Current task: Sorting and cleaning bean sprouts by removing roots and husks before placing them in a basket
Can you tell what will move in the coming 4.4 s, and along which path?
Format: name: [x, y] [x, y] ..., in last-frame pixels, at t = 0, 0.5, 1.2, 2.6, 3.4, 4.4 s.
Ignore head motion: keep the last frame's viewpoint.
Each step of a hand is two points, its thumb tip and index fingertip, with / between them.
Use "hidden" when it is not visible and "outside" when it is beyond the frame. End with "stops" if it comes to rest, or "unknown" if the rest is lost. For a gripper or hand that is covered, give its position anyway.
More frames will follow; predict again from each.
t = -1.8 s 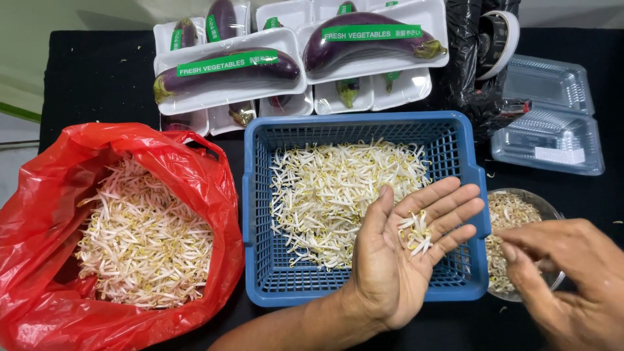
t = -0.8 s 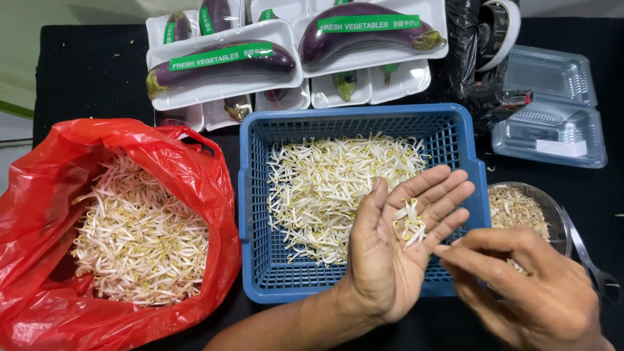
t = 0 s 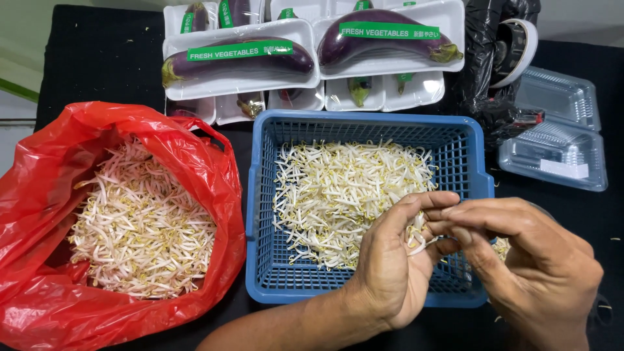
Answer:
small handful of bean sprouts: [416, 234] [409, 218] [416, 231] [423, 233] [414, 227] [432, 255]
left hand: [418, 202]/[451, 199] [450, 208]/[448, 200] [407, 188]/[444, 204] [472, 231]/[471, 223] [457, 214]/[452, 218] [450, 219]/[471, 223]
right hand: [459, 232]/[455, 217] [459, 204]/[465, 197] [532, 223]/[527, 235] [483, 230]/[497, 225] [524, 223]/[514, 242] [493, 253]/[480, 232]

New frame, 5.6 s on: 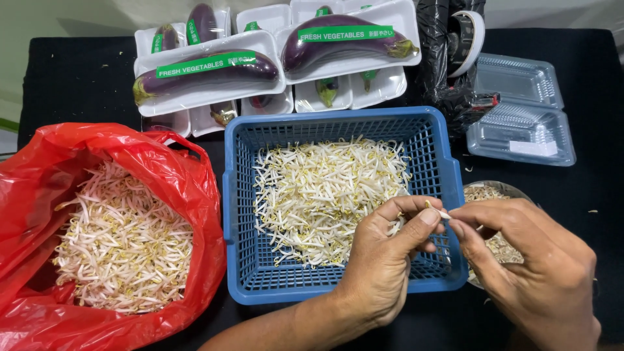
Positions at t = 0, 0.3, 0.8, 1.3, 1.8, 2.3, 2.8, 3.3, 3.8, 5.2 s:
small handful of bean sprouts: [397, 226] [396, 229] [398, 228] [400, 227] [401, 234] [399, 234] [386, 227] [379, 221] [396, 227] [402, 232]
left hand: [435, 213]/[438, 208] [436, 214]/[438, 208] [411, 195]/[422, 207] [367, 179]/[441, 180] [380, 191]/[439, 181] [376, 192]/[434, 181] [421, 207]/[425, 202] [364, 173]/[406, 184] [376, 180]/[438, 180] [444, 223]/[448, 207]
right hand: [453, 225]/[457, 217] [446, 216]/[450, 217] [483, 219]/[485, 223] [525, 229]/[515, 211] [416, 229]/[420, 232] [425, 224]/[431, 219] [439, 200]/[434, 199] [501, 211]/[498, 214] [436, 251]/[432, 229] [448, 233]/[451, 222]

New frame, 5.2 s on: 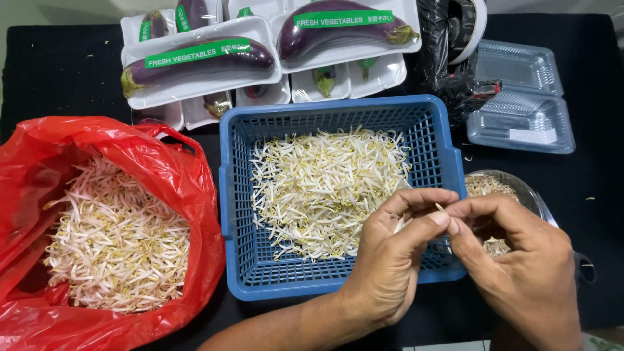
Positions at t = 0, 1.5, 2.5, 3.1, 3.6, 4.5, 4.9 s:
small handful of bean sprouts: [402, 224] [409, 224] hidden hidden [409, 233] [427, 250] [410, 236]
left hand: [445, 215]/[448, 198] [370, 172]/[459, 175] [437, 217]/[452, 210] [424, 198]/[439, 206] [457, 218]/[453, 215] [403, 183]/[477, 207] [418, 196]/[458, 208]
right hand: [448, 225]/[451, 214] [527, 211]/[528, 205] [459, 229]/[457, 228] [455, 225]/[453, 220] [459, 220]/[459, 225] [446, 240]/[436, 206] [468, 214]/[465, 209]

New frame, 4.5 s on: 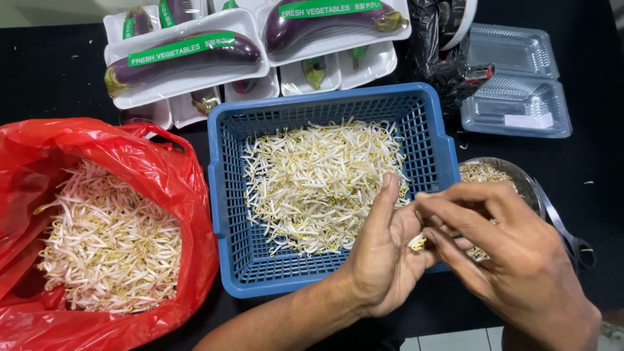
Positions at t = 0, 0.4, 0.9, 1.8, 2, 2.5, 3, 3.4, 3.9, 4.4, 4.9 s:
small handful of bean sprouts: [417, 242] [400, 229] [401, 226] [399, 225] [406, 232] [409, 232] hidden hidden hidden hidden hidden
left hand: [391, 175]/[466, 196] [407, 188]/[447, 198] [454, 215]/[448, 209] [371, 173]/[417, 159] [379, 175]/[428, 169] [376, 176]/[441, 175] [406, 196]/[443, 190] [437, 212]/[454, 190] [443, 214]/[455, 197] [449, 219]/[450, 198] [463, 224]/[460, 215]
right hand: [435, 231]/[424, 198] [457, 204]/[454, 199] [457, 204]/[462, 203] [527, 216]/[529, 207] [452, 241]/[450, 225] [430, 233]/[426, 216] [444, 222]/[436, 216] [467, 205]/[460, 196] [511, 184]/[498, 187] [455, 212]/[471, 193] [461, 213]/[472, 206]

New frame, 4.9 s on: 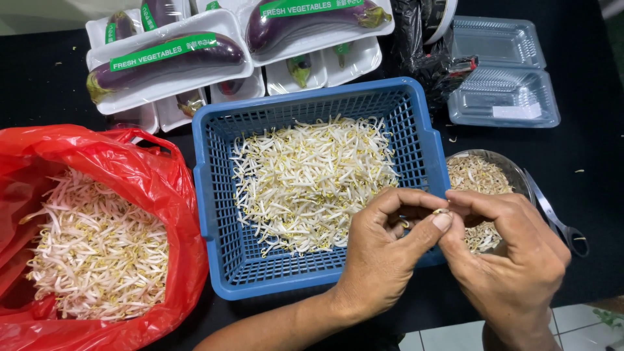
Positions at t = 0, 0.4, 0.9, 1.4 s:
left hand: [446, 215]/[443, 206] [382, 183]/[413, 174] [453, 184]/[502, 189] [604, 215]/[598, 152]
right hand: [445, 204]/[455, 197] [506, 203]/[494, 188] [535, 205]/[537, 199] [565, 224]/[571, 214]

